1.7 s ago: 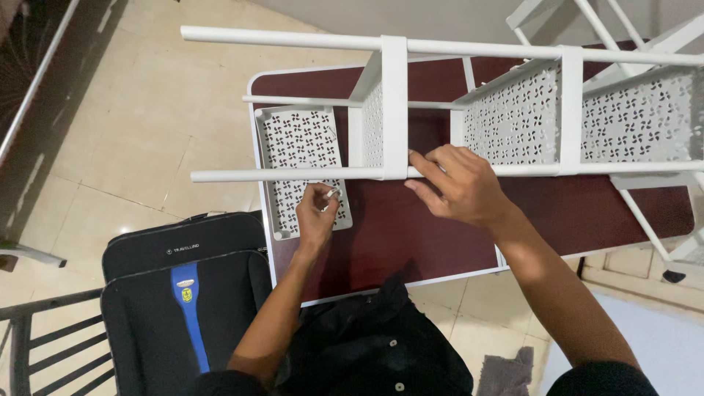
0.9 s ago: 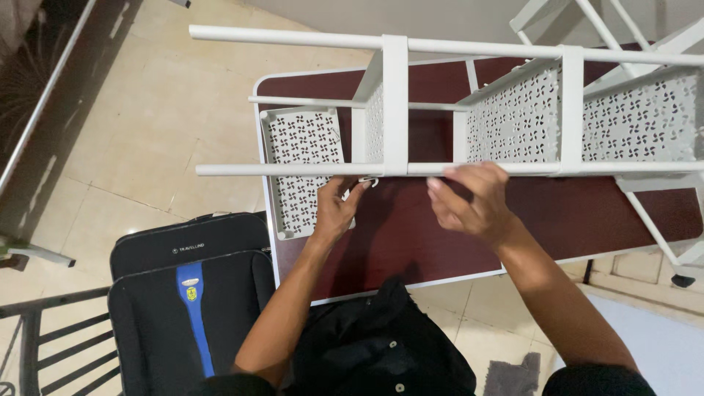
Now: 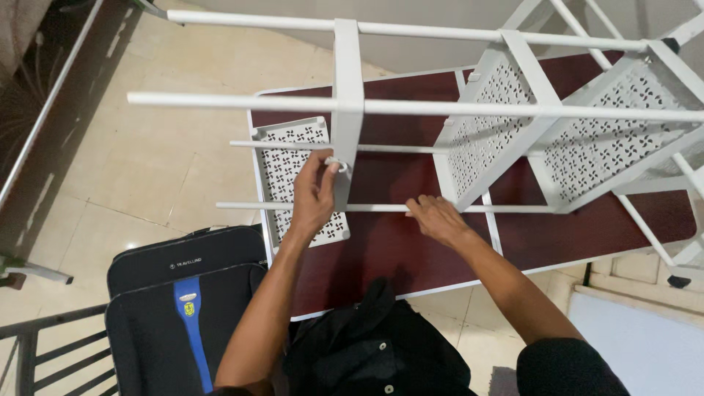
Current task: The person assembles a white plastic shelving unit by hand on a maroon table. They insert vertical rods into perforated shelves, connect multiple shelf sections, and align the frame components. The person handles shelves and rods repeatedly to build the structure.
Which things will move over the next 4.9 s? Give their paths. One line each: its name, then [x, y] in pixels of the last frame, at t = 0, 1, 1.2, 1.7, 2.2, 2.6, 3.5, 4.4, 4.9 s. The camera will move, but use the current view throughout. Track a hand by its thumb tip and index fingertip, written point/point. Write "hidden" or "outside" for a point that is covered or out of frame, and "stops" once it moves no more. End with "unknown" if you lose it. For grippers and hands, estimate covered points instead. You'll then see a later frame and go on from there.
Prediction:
white plastic shelving unit: [451, 126] [414, 128] [413, 130] [415, 139] [421, 120] [415, 120] [422, 114] [406, 137] [407, 136]
small white plastic hook: [337, 164] [315, 86] [301, 87] [273, 228] [312, 169] [322, 98] [332, 144] [308, 116] [313, 97]
left hand: [336, 165]/[339, 159] [307, 90]/[313, 93] [296, 84]/[302, 90] [278, 214]/[281, 207] [310, 163]/[312, 163] [300, 107]/[293, 100] [319, 145]/[323, 145] [290, 119]/[297, 121] [305, 98]/[311, 102]
right hand: [414, 213]/[417, 208] [413, 224]/[429, 218] [422, 222]/[441, 214] [433, 159]/[449, 158] [418, 186]/[434, 148] [455, 122]/[442, 108] [446, 183]/[470, 161] [452, 191]/[470, 197] [455, 193]/[470, 196]

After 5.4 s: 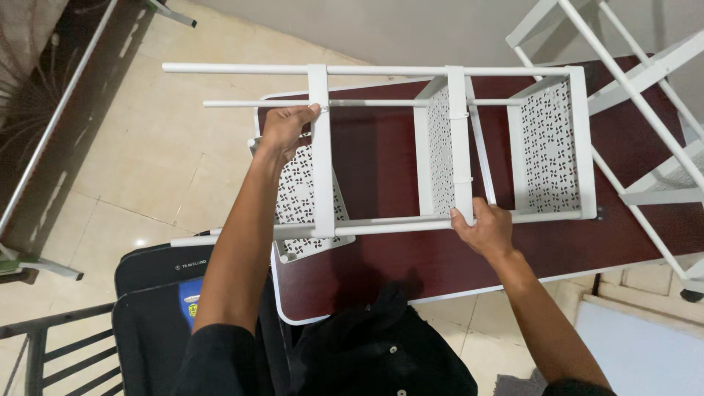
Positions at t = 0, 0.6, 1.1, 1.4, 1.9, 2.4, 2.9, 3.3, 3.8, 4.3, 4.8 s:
white plastic shelving unit: [412, 147] [414, 142] [425, 139] [430, 135] [432, 129] [428, 119] [422, 119] stops
white perforated shelf tray: [301, 196] [301, 196] [301, 196] [293, 205] [308, 208] [308, 214] stops
small white plastic hook: [322, 107] [332, 66] stops
left hand: [317, 107]/[321, 111] [262, 186]/[278, 208] [315, 244]/[307, 221] [327, 230]/[311, 211] [315, 276]/[333, 257] [331, 274]/[326, 254] [336, 209]/[324, 184] [340, 212]/[333, 181] [334, 224]/[328, 196] [326, 216]/[326, 184] [305, 230]/[322, 202]
right hand: [454, 211]/[472, 216] [461, 204]/[479, 203] [471, 192]/[483, 194] [473, 190]/[486, 193] [473, 177]/[483, 179] [464, 163]/[475, 161] [462, 162]/[481, 149] [353, 224]/[344, 200] [340, 226]/[334, 198] [342, 230]/[336, 202] [342, 231]/[324, 216]

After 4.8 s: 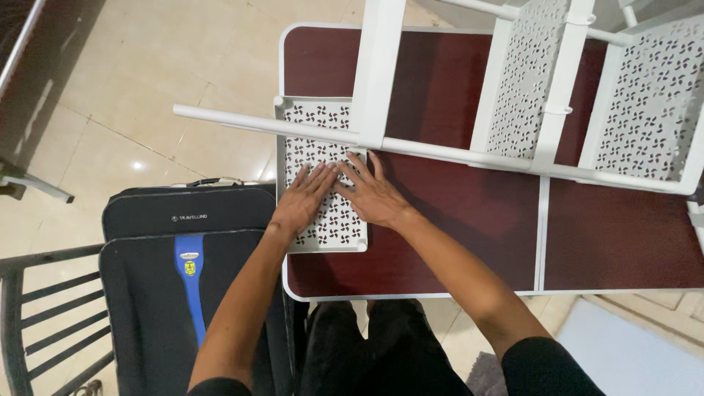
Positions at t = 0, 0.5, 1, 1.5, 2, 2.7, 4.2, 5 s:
white plastic shelving unit: [484, 86] [484, 86] [484, 86] [484, 86] [484, 86] [484, 86] [484, 86] [512, 135]
white perforated shelf tray: [321, 174] [321, 174] [321, 174] [321, 174] [321, 174] [321, 174] [321, 168] [292, 190]
small white plastic hook: hidden hidden [309, 124] [324, 63] [357, 71] [365, 74] [402, 184] [402, 184]
left hand: [312, 198]/[336, 168] [331, 204]/[334, 186] [301, 127]/[301, 120] [313, 61]/[311, 64] [344, 67]/[346, 71] [352, 67]/[349, 73] [346, 243]/[332, 224] [302, 288]/[306, 282]
right hand: [355, 204]/[337, 185] [351, 203]/[333, 201] [347, 146]/[346, 119] [381, 99]/[386, 58] [377, 124]/[385, 55] [379, 125]/[387, 54] [442, 166]/[447, 123] [496, 209]/[529, 210]

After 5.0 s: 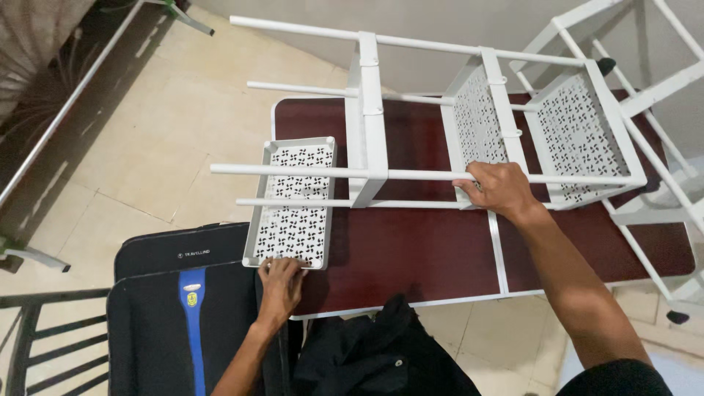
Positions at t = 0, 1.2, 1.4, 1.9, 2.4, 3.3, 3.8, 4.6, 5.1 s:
white plastic shelving unit: [456, 126] [457, 171] [457, 167] [430, 169] [400, 177] [398, 185] [420, 177] [395, 183] [385, 187]
white perforated shelf tray: [293, 204] [173, 154] [171, 154] [210, 176] [232, 164] [199, 180] [222, 201] [222, 213] [222, 205]
left hand: [303, 272]/[306, 265] [151, 207]/[147, 206] [159, 205]/[154, 198] [174, 243]/[179, 233] [179, 236]/[195, 248] [118, 165]/[140, 177] [159, 181]/[170, 202] [160, 187]/[178, 201] [161, 184]/[184, 193]
right hand: [454, 182]/[479, 180] [454, 233]/[479, 230] [458, 232]/[478, 229] [386, 218]/[395, 192] [271, 246]/[264, 229] [221, 166]/[225, 148] [231, 156]/[248, 155] [218, 175]/[230, 161] [241, 261]/[236, 230]

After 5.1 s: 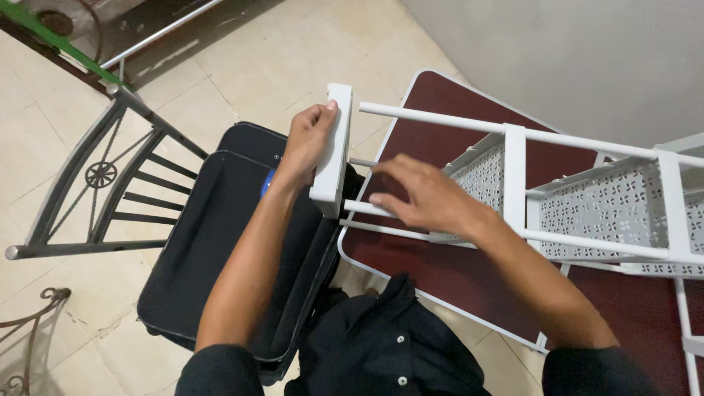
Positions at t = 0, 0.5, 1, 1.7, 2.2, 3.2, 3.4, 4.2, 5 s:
white plastic shelving unit: [556, 198] [549, 209] [550, 200] [552, 200] [556, 197] [562, 201] [564, 200] [560, 197] [576, 203]
white perforated shelf tray: [333, 148] [345, 165] [347, 160] [350, 165] [346, 169] [350, 167] [352, 168] [355, 165] [366, 128]
left hand: [335, 107]/[342, 124] [344, 153]/[349, 134] [344, 145]/[350, 127] [346, 156]/[354, 145] [345, 119]/[342, 91] [348, 98]/[358, 106] [346, 95]/[364, 111] [376, 101]/[368, 113] [351, 165]/[341, 138]
right hand: [377, 204]/[379, 176] [374, 225]/[374, 210] [373, 222]/[380, 212] [391, 179]/[393, 166] [424, 135]/[414, 115] [423, 133]/[414, 113] [421, 132]/[408, 109] [419, 132]/[414, 110] [401, 207]/[403, 187]

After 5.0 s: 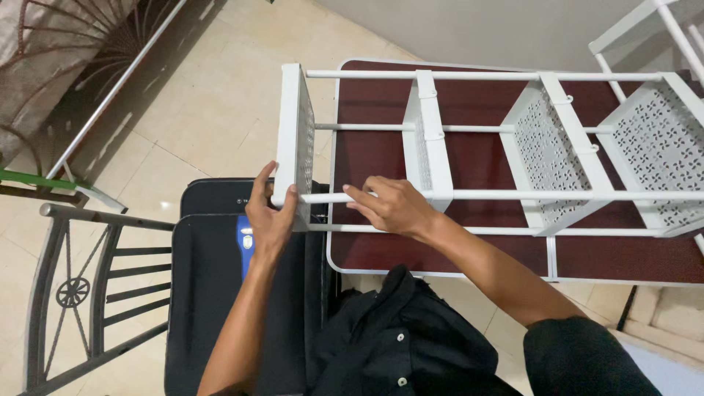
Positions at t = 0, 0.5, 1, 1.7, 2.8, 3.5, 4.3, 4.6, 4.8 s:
white plastic shelving unit: [506, 148] [502, 152] [506, 153] [504, 131] [489, 166] [491, 163] [498, 163] [496, 153] [497, 149]
white perforated shelf tray: [294, 143] [306, 153] [312, 151] [273, 134] [281, 180] [282, 182] [295, 176] [295, 169] [292, 168]
left hand: [291, 183]/[274, 161] [306, 188]/[297, 208] [324, 115]/[316, 120] [290, 186]/[278, 180] [272, 198]/[287, 209] [271, 198]/[286, 204] [296, 198]/[308, 197] [286, 167]/[280, 160] [276, 125]/[267, 112]
right hand: [352, 207]/[346, 188] [397, 189]/[399, 177] [434, 75]/[436, 88] [433, 165]/[468, 106] [343, 224]/[330, 203] [345, 231]/[328, 210] [347, 229]/[339, 215] [365, 139]/[366, 116] [359, 112]/[362, 97]

